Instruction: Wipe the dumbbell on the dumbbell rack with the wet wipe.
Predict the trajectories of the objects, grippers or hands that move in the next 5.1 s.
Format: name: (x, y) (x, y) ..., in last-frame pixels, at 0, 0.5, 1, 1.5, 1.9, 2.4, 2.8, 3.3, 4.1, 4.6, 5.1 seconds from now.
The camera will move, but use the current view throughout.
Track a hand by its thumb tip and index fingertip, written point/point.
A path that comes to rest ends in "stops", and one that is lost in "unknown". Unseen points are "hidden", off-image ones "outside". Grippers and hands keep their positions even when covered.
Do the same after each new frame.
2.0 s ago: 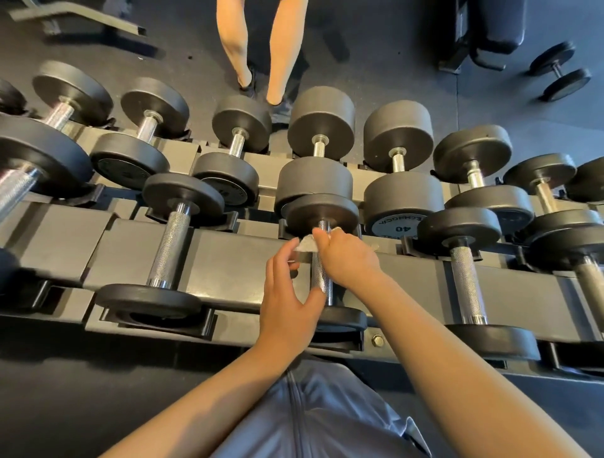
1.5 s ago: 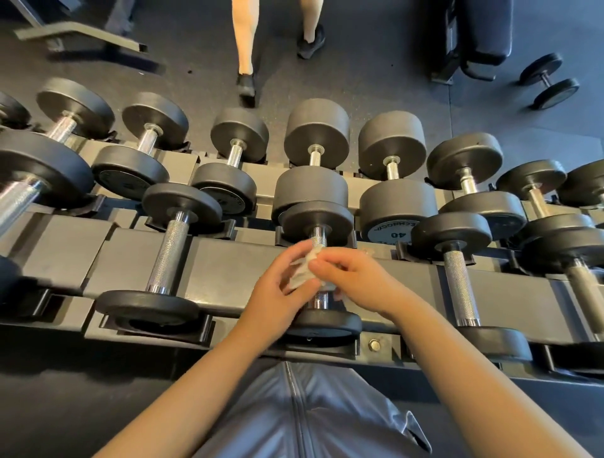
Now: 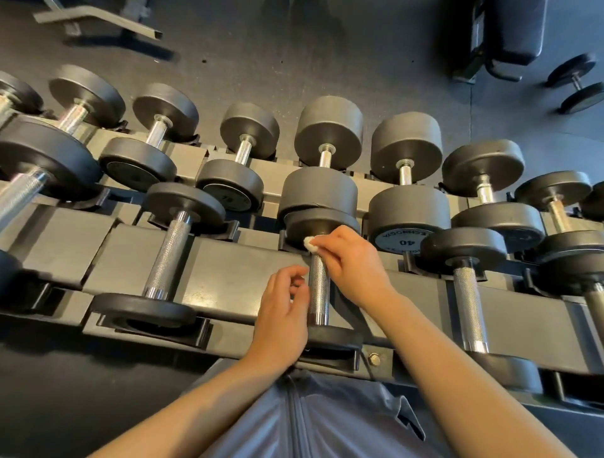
white wet wipe: (311, 244) (314, 255) (315, 250) (315, 245) (318, 306) (316, 277) (310, 273) (316, 237) (320, 291) (323, 326) (298, 316)
left hand: (305, 281)/(313, 269) (307, 284)/(309, 271) (349, 345)/(346, 318) (329, 355)/(333, 323) (349, 353)/(334, 336) (305, 327)/(292, 330) (298, 324)/(290, 328) (327, 316)/(336, 313) (312, 326)/(312, 320) (329, 333)/(325, 320) (321, 329)/(295, 263)
right hand: (318, 247)/(309, 235) (322, 259)/(315, 254) (328, 317)/(315, 311) (323, 253)/(317, 241) (321, 313)/(316, 316) (321, 284)/(317, 276) (316, 278)/(311, 271) (322, 235)/(318, 230) (307, 317)/(295, 318) (326, 329)/(316, 331) (302, 308)/(289, 314)

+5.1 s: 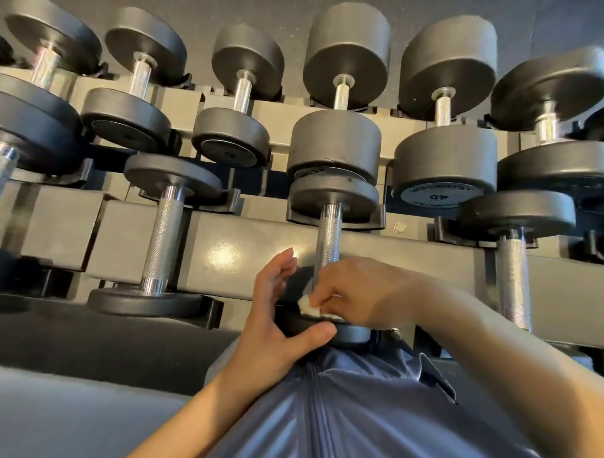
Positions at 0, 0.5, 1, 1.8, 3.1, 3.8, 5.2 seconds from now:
white wet wipe: (309, 305) (343, 248) (344, 264) (340, 283) (316, 258) hidden (142, 201)
left hand: (332, 330)/(301, 254) (329, 326)/(296, 249) (332, 329)/(303, 259) (335, 336)/(294, 247) (360, 333)/(294, 241) (360, 345)/(291, 252) (113, 313)/(65, 217)
right hand: (312, 298)/(298, 301) (344, 257)/(338, 252) (345, 274)/(340, 275) (343, 295)/(337, 298) (326, 267)/(303, 249) (333, 307)/(317, 305) (151, 209)/(150, 205)

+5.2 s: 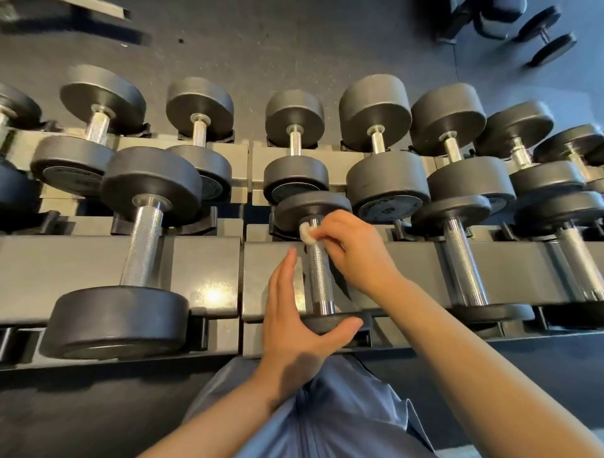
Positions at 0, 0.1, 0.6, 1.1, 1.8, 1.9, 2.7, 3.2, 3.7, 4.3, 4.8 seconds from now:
white wet wipe: (307, 233) (310, 282) (308, 221) (305, 221) (321, 225) (326, 228) (318, 224) (312, 222) (311, 220) (336, 276) (347, 259)
left hand: (362, 326)/(300, 247) (360, 327)/(299, 247) (357, 324)/(302, 249) (352, 323)/(296, 248) (352, 324)/(293, 248) (353, 324)/(294, 248) (364, 322)/(292, 245) (371, 323)/(292, 246) (372, 322)/(296, 243) (366, 321)/(306, 241) (369, 323)/(312, 243)
right hand: (319, 240)/(312, 237) (323, 277)/(315, 276) (319, 229)/(314, 224) (316, 235)/(312, 223) (336, 229)/(325, 231) (323, 236)/(322, 233) (306, 248)/(298, 229) (336, 237)/(304, 212) (331, 232)/(305, 215) (339, 280)/(314, 268) (351, 256)/(351, 242)

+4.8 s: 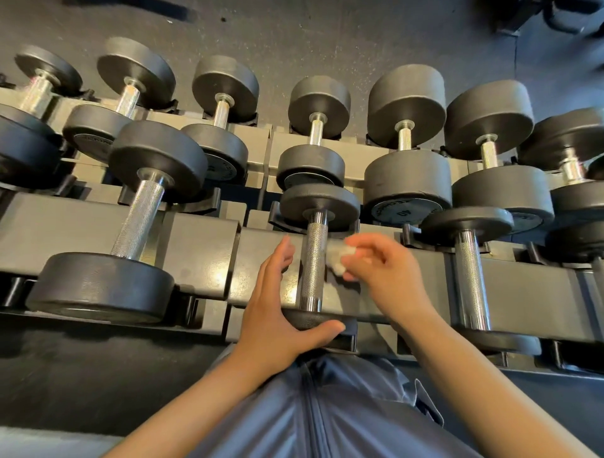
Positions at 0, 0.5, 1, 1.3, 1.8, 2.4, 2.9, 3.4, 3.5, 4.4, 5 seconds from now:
white wet wipe: (340, 259) (327, 300) (324, 297) (292, 306) (321, 301) (331, 226) (285, 292) (304, 289) (304, 286) (305, 262) (297, 289)
left hand: (345, 330)/(295, 238) (345, 325)/(296, 233) (349, 326)/(297, 234) (343, 328)/(292, 232) (346, 321)/(287, 231) (345, 323)/(283, 232) (340, 326)/(269, 235) (353, 333)/(272, 239) (355, 334)/(272, 240) (320, 341)/(294, 268) (289, 337)/(289, 311)
right hand: (344, 256)/(345, 242) (324, 303)/(345, 314) (326, 310)/(335, 310) (281, 286)/(289, 294) (328, 302)/(336, 311) (327, 227)/(320, 227) (289, 284)/(284, 277) (298, 273)/(303, 277) (302, 303)/(307, 309) (309, 261)/(308, 258) (296, 282)/(296, 280)

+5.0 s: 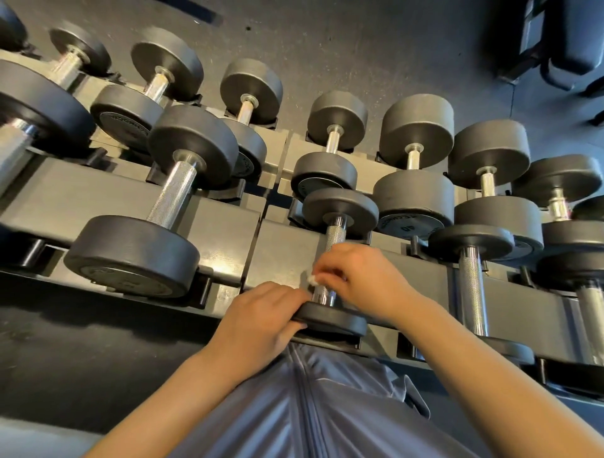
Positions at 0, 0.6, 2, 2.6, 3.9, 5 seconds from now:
white wet wipe: (314, 280) hidden (171, 223) (146, 195) (173, 159) (189, 154)
left hand: (304, 324)/(306, 300) (323, 326)/(322, 298) (165, 236)/(143, 193) (156, 220)/(93, 136) (139, 220)/(118, 143) (145, 225)/(131, 153)
right hand: (315, 273)/(313, 272) (322, 291)/(322, 295) (165, 220)/(154, 217) (143, 190)/(147, 191) (185, 188)/(179, 170) (198, 155)/(200, 160)

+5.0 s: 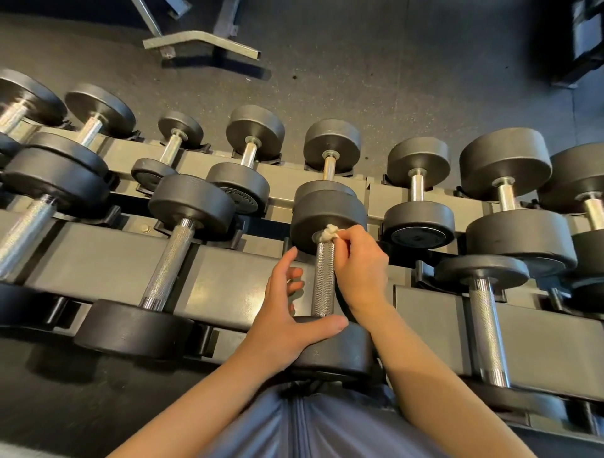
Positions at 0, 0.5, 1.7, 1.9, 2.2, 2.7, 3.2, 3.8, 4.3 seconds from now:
white wet wipe: (328, 233) (339, 239) (310, 239) (318, 235) (332, 238) (338, 242) (333, 235) (327, 234) (321, 233)
left hand: (346, 327)/(303, 248) (346, 329)/(302, 247) (349, 316)/(286, 250) (350, 318)/(286, 251) (345, 320)/(290, 252) (343, 313)/(293, 253) (346, 324)/(295, 252) (341, 318)/(305, 290) (359, 381)/(323, 320)
right hand: (339, 234)/(338, 237) (343, 242)/(341, 249) (331, 248)/(314, 235) (341, 256)/(325, 236) (341, 246)/(332, 236) (339, 248)/(338, 255) (351, 241)/(347, 240) (304, 247)/(303, 245) (348, 249)/(333, 240)

